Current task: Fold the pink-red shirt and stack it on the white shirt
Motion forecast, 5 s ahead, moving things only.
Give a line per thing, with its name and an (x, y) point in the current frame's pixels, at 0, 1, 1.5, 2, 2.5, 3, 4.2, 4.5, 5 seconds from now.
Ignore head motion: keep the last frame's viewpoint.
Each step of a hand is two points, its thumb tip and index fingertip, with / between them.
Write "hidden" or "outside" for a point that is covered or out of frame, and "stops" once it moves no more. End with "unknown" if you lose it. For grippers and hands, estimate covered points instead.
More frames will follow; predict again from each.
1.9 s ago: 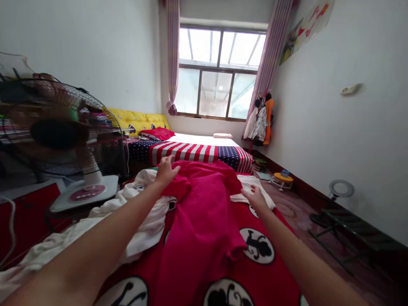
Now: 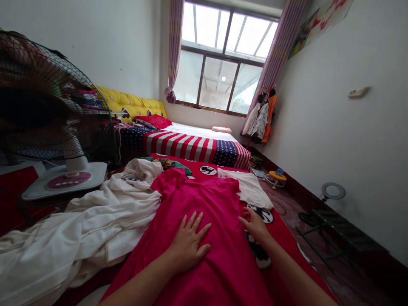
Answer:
pink-red shirt: (201, 229) (199, 255) (198, 253) (196, 244) (191, 237) stops
bunch of white and pale pink clothes: (105, 217) (105, 217) (105, 217) (78, 224) (86, 216) (95, 209) (98, 207) (102, 206) (100, 203)
left hand: (210, 249)/(212, 226) (184, 304)/(185, 296) (134, 284)/(144, 282) (130, 236)/(143, 202) (125, 186)/(127, 176) (133, 176)/(133, 171) (157, 184)/(156, 166) (143, 181)/(143, 181) (142, 191)/(146, 183)
right hand: (240, 216)/(240, 209) (258, 270)/(264, 279) (258, 294)/(247, 282) (238, 287)/(231, 276) (221, 263)/(218, 267) unknown

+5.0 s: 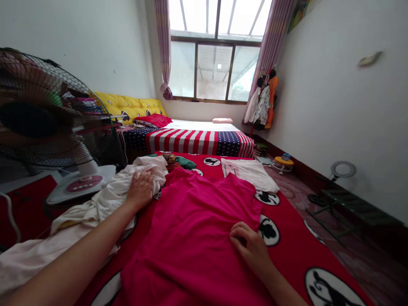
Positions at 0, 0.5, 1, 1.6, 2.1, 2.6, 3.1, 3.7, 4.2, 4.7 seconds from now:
pink-red shirt: (203, 228) (209, 221) (210, 220) (206, 224) (206, 226) (213, 232) (210, 236) (205, 239) (207, 235) (209, 243)
left hand: (150, 186)/(154, 178) (192, 205)/(191, 193) (192, 206)/(191, 194) (192, 206)/(191, 194) (192, 206)/(191, 194) (192, 206)/(191, 194) (185, 224)/(187, 206) outside outside unknown
right hand: (232, 237)/(231, 240) (249, 224)/(247, 225) (249, 189)/(253, 182) (231, 202)/(226, 192) (240, 191)/(241, 193) (258, 218)/(259, 216) (271, 261)/(270, 254) outside/(274, 293) outside/(290, 285) (281, 293)/(280, 289)

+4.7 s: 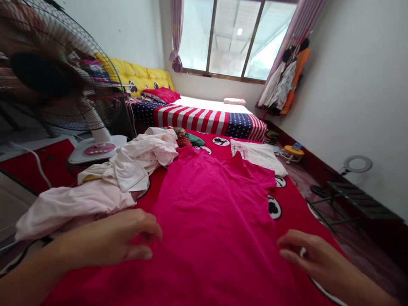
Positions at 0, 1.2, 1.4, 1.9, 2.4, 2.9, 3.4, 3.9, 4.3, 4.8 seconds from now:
pink-red shirt: (214, 211) (213, 196) (211, 195) (211, 198) (212, 199) (210, 194) (208, 190) (207, 191) (210, 206) (214, 205)
right hand: (278, 253)/(276, 251) (229, 156)/(229, 157) (212, 159)/(211, 154) (195, 168)/(197, 158) (208, 191)/(207, 182) unknown

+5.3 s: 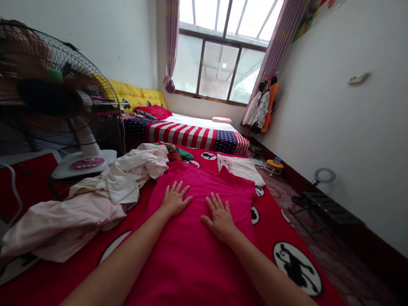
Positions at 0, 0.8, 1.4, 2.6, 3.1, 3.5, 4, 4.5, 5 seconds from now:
pink-red shirt: (201, 221) (200, 228) (197, 228) (198, 210) (199, 218) (210, 220) (217, 232) (215, 234) (214, 237)
left hand: (192, 197)/(189, 186) (146, 227)/(152, 215) (117, 240)/(112, 249) unknown
right hand: (208, 211)/(212, 195) (259, 247)/(257, 237) (259, 267)/(255, 259) (168, 165)/(172, 164) (192, 150)/(193, 150) unknown

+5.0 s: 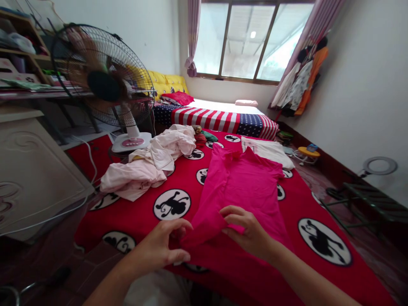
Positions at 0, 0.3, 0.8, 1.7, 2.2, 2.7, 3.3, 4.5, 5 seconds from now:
pink-red shirt: (241, 197) (241, 198) (239, 195) (244, 186) (244, 188) (244, 187) (232, 194) (225, 193) (229, 187)
left hand: (188, 253)/(192, 232) (174, 255)/(194, 241) (204, 185)/(206, 177) (241, 171)/(241, 163) (241, 172)/(242, 165) (241, 171)/(242, 162) (234, 161)/(234, 154) (224, 156)/(227, 153) (235, 172)/(236, 163)
right hand: (224, 227)/(221, 229) (237, 235)/(228, 242) (230, 220)/(222, 211) (272, 174)/(270, 170) (275, 166)/(281, 166) (274, 153)/(278, 155) (268, 186)/(268, 187) unknown

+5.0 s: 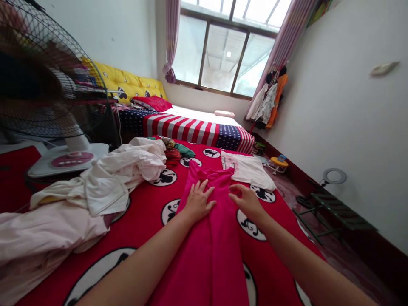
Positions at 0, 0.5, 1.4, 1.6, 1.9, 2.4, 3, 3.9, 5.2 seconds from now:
pink-red shirt: (207, 225) (212, 218) (211, 218) (212, 222) (207, 226) (201, 241) (208, 248) (206, 247) (205, 225)
left hand: (215, 202)/(215, 188) (216, 204)/(215, 186) (217, 202)/(213, 185) (215, 198)/(212, 185) (210, 193)/(210, 185) (208, 212)/(213, 196) outside outside (194, 191)/(186, 178)
right hand: (230, 194)/(228, 190) (230, 171)/(231, 173) (215, 169)/(215, 171) (213, 173)/(213, 172) (212, 188)/(213, 179) (231, 248)/(225, 245) outside outside (230, 206)/(232, 195)

